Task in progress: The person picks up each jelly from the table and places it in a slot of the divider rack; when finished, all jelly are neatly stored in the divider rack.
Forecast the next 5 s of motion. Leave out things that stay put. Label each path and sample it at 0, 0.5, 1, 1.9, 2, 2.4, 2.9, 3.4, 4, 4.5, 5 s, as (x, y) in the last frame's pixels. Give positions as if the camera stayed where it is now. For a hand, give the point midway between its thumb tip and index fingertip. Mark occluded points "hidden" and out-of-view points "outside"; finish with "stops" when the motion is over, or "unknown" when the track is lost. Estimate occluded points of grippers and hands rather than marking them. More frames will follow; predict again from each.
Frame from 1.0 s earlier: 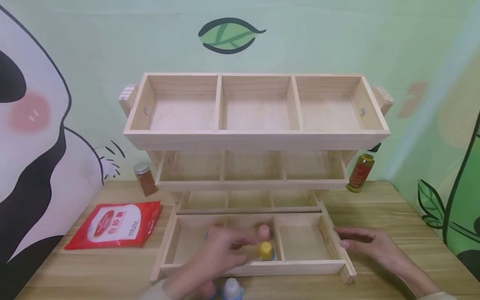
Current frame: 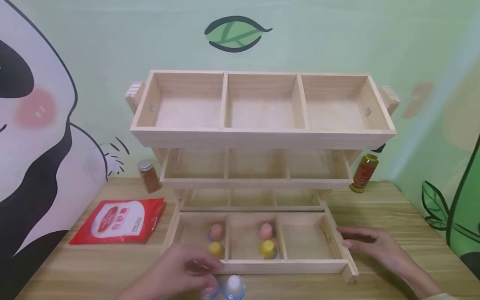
pink jelly cup: (211, 288) (211, 286) (211, 286) (210, 285) (211, 287) (212, 291) (213, 294) (213, 294) (226, 282) (258, 254) (285, 234)
left hand: (220, 264) (214, 283) (212, 281) (212, 272) (213, 273) (216, 277) (218, 281) (219, 283) (230, 268) (257, 242) (282, 223)

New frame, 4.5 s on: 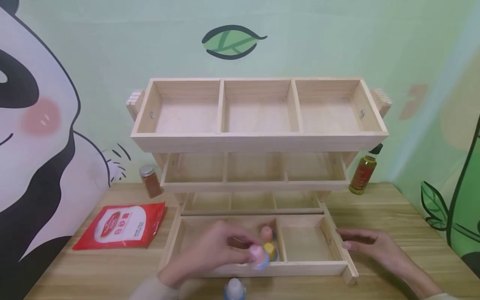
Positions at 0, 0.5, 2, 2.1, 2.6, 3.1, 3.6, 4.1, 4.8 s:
pink jelly cup: (258, 257) (285, 236) (318, 231) (318, 232) stops
left hand: (256, 244) (281, 225) (312, 222) (311, 222) (312, 225) (312, 225) (309, 224) (295, 225) (262, 239)

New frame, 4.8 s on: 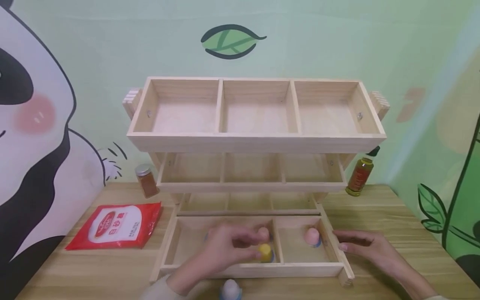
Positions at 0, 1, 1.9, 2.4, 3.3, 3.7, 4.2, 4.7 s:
white jelly cup: (231, 291) (232, 291) (233, 295) (235, 297) (241, 299) (251, 295) (273, 276) (294, 258)
left hand: (259, 240) (231, 275) (234, 281) (235, 284) (241, 286) (250, 280) (269, 262) (287, 244)

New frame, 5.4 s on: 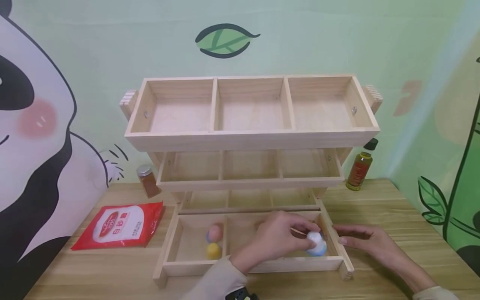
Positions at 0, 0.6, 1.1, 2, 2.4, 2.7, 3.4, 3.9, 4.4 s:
left hand: (308, 231) (315, 228) (313, 226) (314, 231) (314, 235) (314, 237) (314, 242) (313, 241) unknown

